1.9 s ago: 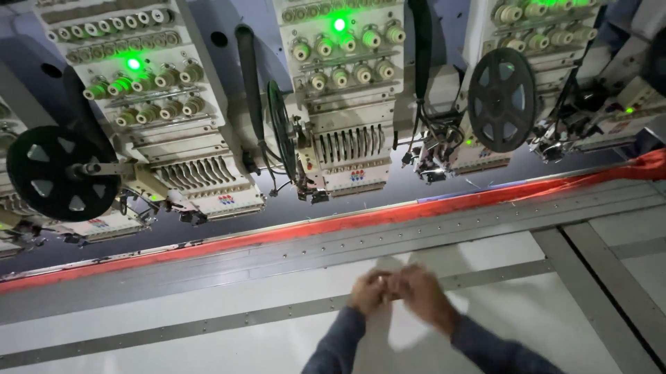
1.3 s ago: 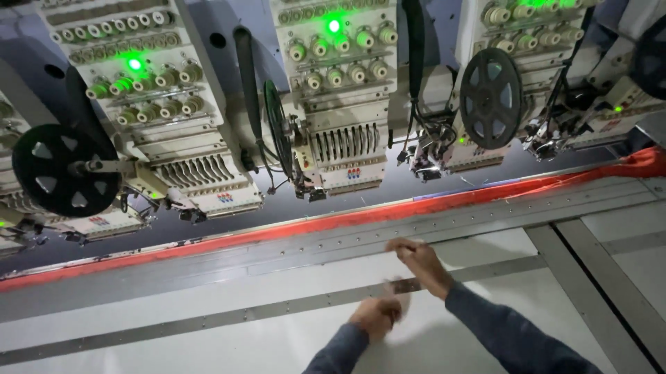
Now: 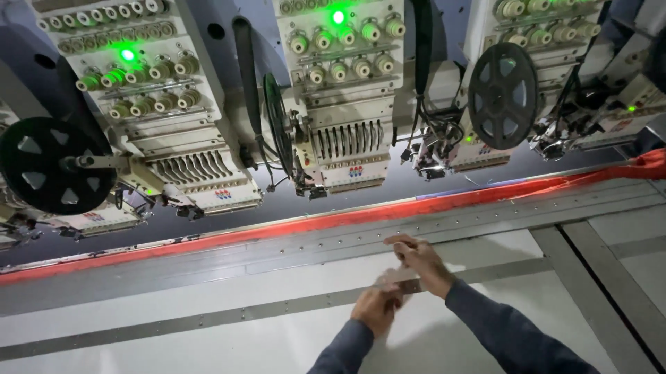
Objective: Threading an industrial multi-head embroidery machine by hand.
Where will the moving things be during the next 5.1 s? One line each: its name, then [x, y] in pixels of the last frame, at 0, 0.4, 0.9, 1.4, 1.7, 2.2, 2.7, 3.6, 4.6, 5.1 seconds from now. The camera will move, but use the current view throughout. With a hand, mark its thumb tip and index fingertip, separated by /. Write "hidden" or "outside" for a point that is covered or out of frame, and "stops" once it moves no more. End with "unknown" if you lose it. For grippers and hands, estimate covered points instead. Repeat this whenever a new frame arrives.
bunch of thin pink thread: [391, 285] [374, 266] [367, 255] [376, 246] [425, 228] [495, 218] [489, 193] [483, 199] [531, 226] [515, 239]
left hand: [387, 301]/[396, 301] [362, 261]/[373, 258] [365, 256]/[374, 254] [374, 238]/[385, 237] [415, 223]/[419, 213] [491, 210]/[497, 209] [484, 184]/[486, 180] [480, 191]/[481, 188] [515, 214]/[527, 217] [506, 223]/[519, 220]
right hand: [395, 249]/[384, 247] [383, 246]/[376, 246] [360, 176]/[355, 178] [369, 182]/[371, 183] [428, 223]/[425, 227] [503, 178]/[501, 178] [492, 165]/[490, 164] [495, 165]/[494, 161] [540, 215]/[529, 220] [535, 268]/[529, 273]

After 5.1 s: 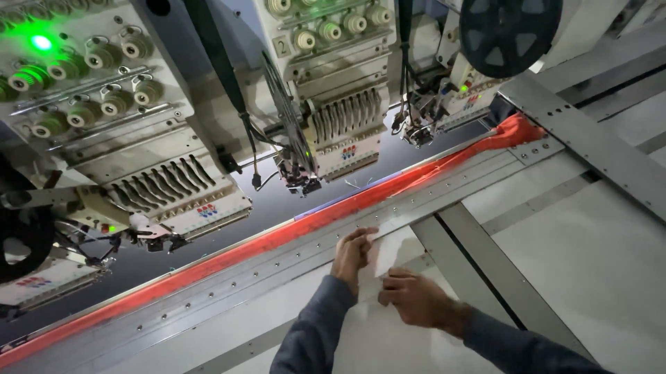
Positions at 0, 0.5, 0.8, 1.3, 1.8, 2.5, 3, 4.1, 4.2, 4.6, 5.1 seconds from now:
bunch of thin pink thread: [371, 259] [388, 275] [389, 274] [369, 264] [387, 274] [385, 260] [394, 259] [486, 203] [494, 203] [482, 205] [483, 205]
left hand: [364, 240]/[377, 233] [369, 258]/[382, 261] [376, 280]/[388, 273] [358, 254]/[372, 243] [374, 257]/[382, 252] [372, 253]/[381, 244] [396, 272]/[409, 271] [484, 199]/[494, 207] [493, 191]/[501, 201] [476, 197]/[488, 204] [475, 194]/[484, 205]
right hand: [390, 291]/[385, 299] [410, 275]/[400, 284] [395, 271]/[391, 276] [402, 310]/[395, 320] [406, 291]/[399, 300] [402, 281]/[396, 287] [369, 186]/[366, 190] [481, 128]/[486, 126] [475, 126]/[482, 125] [474, 126]/[474, 121] [472, 118]/[475, 120]

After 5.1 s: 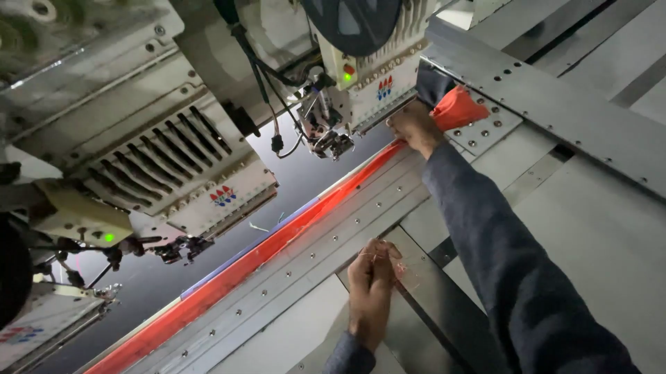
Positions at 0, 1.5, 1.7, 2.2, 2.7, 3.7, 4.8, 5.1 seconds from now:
bunch of thin pink thread: [395, 265] [421, 251] [412, 259] [410, 269] [420, 276] [409, 271] [413, 252] [395, 250]
left hand: [381, 249]/[398, 263] [408, 220]/[415, 207] [395, 243]/[416, 246] [392, 231]/[410, 218] [413, 261]/[431, 252] [395, 261]/[415, 241] [411, 251]/[432, 260] [386, 230]/[401, 211]
right hand: [385, 111]/[388, 114] [433, 287]/[426, 283] [438, 254]/[427, 245] [424, 322]/[416, 312] [433, 271]/[420, 272] [433, 291]/[420, 289] [433, 208]/[416, 200] [429, 245]/[411, 240]

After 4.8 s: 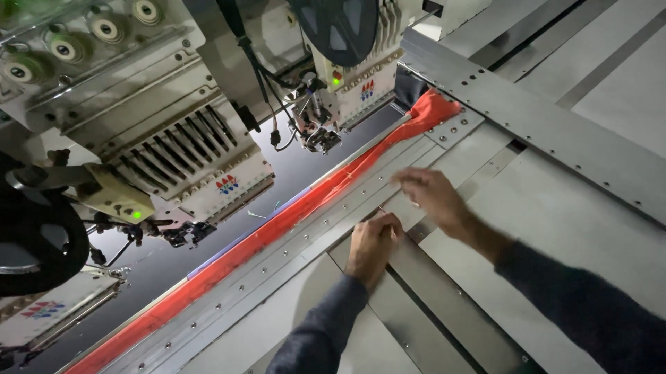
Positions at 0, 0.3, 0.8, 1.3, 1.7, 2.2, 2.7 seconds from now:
bunch of thin pink thread: [387, 228] [373, 225] [390, 230] [380, 244] [378, 250] [292, 316] outside
left hand: [386, 227]/[403, 233] [365, 209]/[377, 194] [381, 227]/[398, 237] [375, 236]/[389, 246] [371, 244]/[385, 257] [263, 312]/[282, 306] outside
right hand: [402, 191]/[389, 186] [399, 220]/[386, 217] [367, 102]/[369, 103] [370, 102]/[376, 105] [379, 116]/[375, 111] [298, 327]/[303, 337] outside

